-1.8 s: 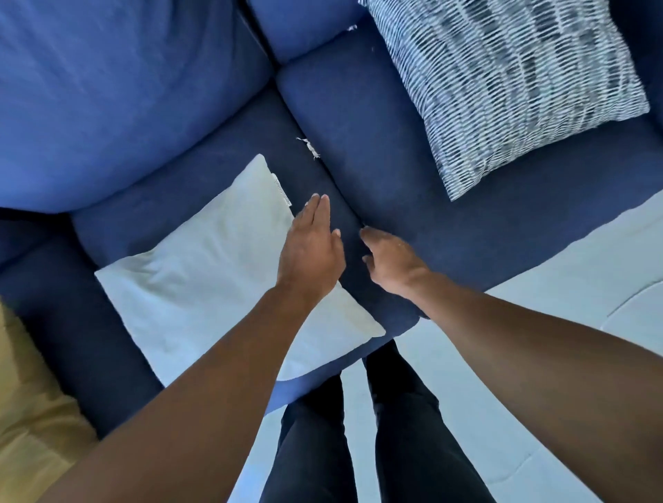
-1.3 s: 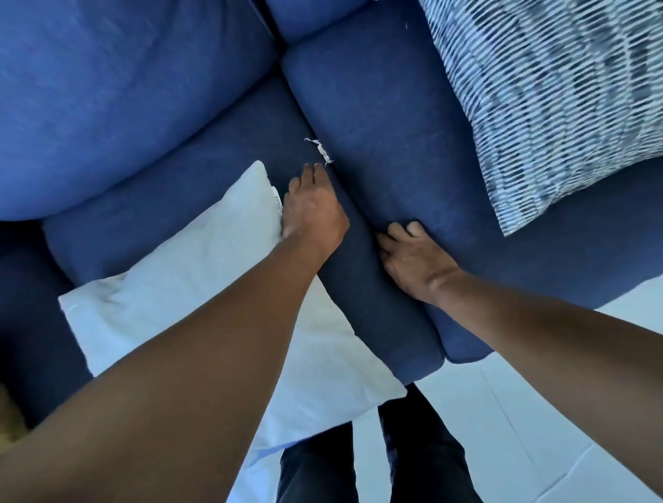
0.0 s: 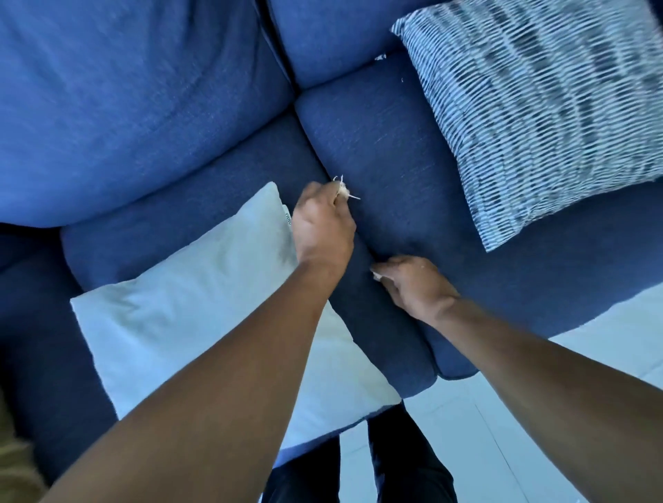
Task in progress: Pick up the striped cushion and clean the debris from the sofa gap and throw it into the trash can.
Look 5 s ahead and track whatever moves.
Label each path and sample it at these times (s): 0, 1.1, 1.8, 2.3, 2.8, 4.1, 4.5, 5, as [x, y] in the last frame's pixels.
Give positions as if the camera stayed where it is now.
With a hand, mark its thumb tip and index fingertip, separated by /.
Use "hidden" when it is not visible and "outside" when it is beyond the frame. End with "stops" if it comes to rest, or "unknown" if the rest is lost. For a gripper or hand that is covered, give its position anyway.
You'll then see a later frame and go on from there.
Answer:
white paper scrap: [343, 191] outside outside outside outside hidden hidden hidden
white paper scrap: [376, 275] outside outside outside outside hidden hidden hidden
left hand: [333, 195]/[340, 206] outside outside outside outside outside outside unknown
right hand: [385, 275]/[375, 275] outside outside outside outside outside outside unknown

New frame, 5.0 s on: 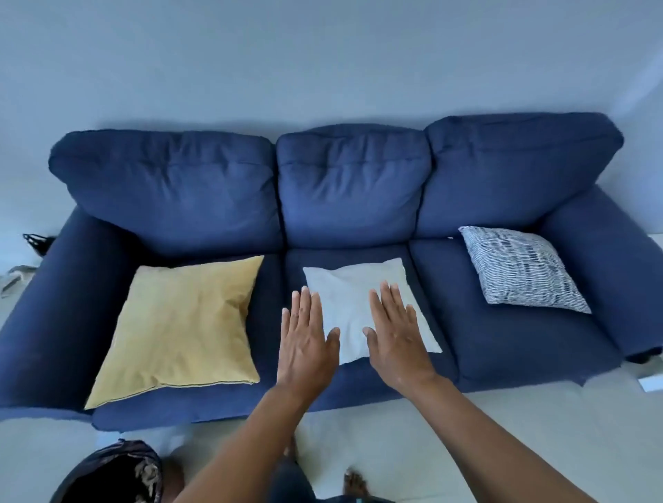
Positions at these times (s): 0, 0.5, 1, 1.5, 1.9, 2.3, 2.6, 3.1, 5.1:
striped cushion: [521, 270] [521, 270] [521, 270] [521, 270] [521, 270] [521, 270] [521, 270] [519, 268] [516, 305]
left hand: [332, 325]/[310, 290] [454, 273]/[443, 238] [548, 246]/[541, 213] [589, 246]/[574, 219] [569, 231]/[556, 208] [546, 235]/[534, 215] [528, 248]/[515, 233] [509, 257]/[489, 251] [455, 241]/[451, 243]
right hand: [371, 323]/[377, 287] [495, 286]/[514, 256] [587, 269]/[605, 244] [637, 261]/[646, 239] [620, 239]/[624, 218] [587, 236]/[587, 220] [557, 248]/[555, 236] [545, 252]/[549, 260] [492, 243]/[488, 242]

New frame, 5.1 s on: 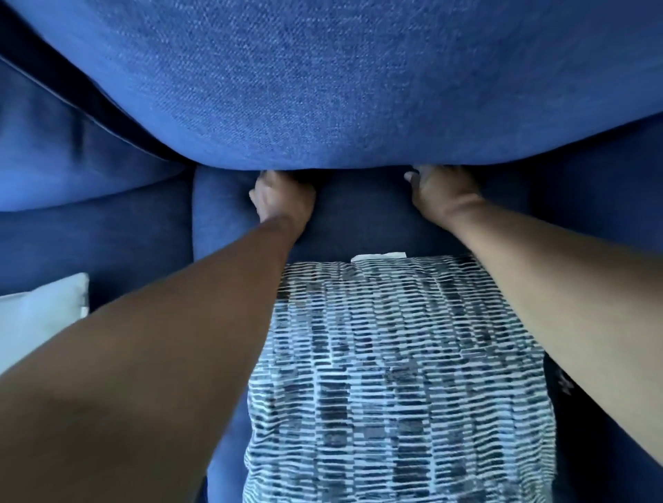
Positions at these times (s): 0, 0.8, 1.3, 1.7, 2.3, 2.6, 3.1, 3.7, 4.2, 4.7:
tiny white paper scrap: hidden [221, 246] outside hidden hidden hidden hidden outside outside outside
crumpled white paper scrap: [412, 172] [440, 260] hidden hidden hidden hidden hidden outside outside outside
left hand: [300, 181]/[295, 183] [193, 261]/[219, 258] outside unknown
right hand: [416, 184]/[412, 174] [458, 258]/[443, 257] unknown

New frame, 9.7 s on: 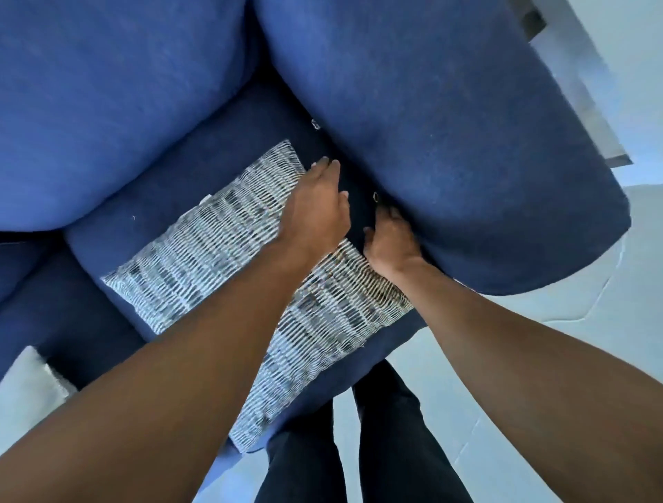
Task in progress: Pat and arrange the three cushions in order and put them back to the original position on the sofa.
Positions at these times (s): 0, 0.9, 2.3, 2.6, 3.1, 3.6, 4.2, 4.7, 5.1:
small white paper scrap: [315, 124] hidden [322, 138] [290, 145] [94, 235] [143, 217] [65, 288] outside outside
twisted white paper strip: [376, 197] [370, 202] [371, 204] [376, 211] [194, 208] [172, 207] [112, 238] outside outside
left hand: [339, 192]/[329, 160] [303, 128]/[305, 129] [319, 139]/[313, 143] [288, 147]/[289, 139] [88, 238]/[95, 254] [137, 222]/[142, 224] [58, 297]/[72, 298] outside outside
right hand: [368, 231]/[382, 204] [374, 203]/[368, 206] [369, 227]/[371, 208] [377, 234]/[369, 221] [208, 229]/[198, 213] [184, 212]/[167, 196] [135, 239]/[114, 224] outside outside

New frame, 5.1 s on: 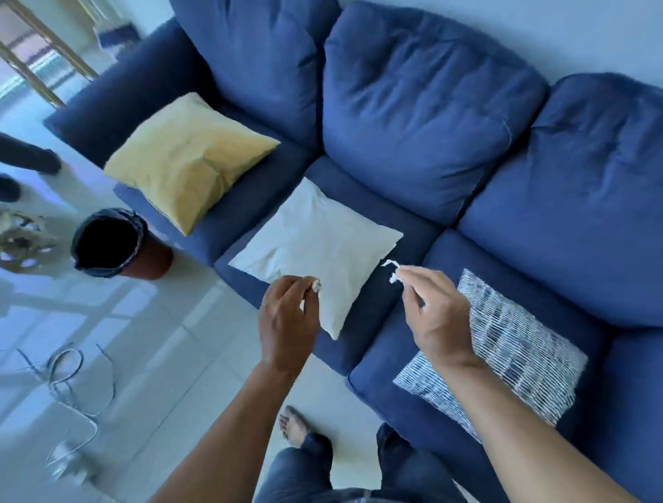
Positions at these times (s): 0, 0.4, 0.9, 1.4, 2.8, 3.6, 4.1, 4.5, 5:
small white paper scrap: [316, 285] [113, 318] outside outside hidden hidden hidden hidden hidden
twisted white paper strip: [393, 271] [191, 289] [22, 249] outside hidden hidden hidden hidden hidden
left hand: [301, 290]/[306, 287] [99, 325]/[104, 320] outside outside [16, 213]/[22, 216] outside/[7, 120] [70, 113]/[78, 97] [130, 108]/[134, 100] [168, 114]/[166, 121]
right hand: [409, 279]/[396, 269] [208, 284]/[195, 277] [45, 246]/[23, 241] outside [42, 181]/[42, 179] [39, 133]/[46, 118] [108, 129]/[126, 116] [169, 132]/[196, 130] [197, 124]/[229, 150]

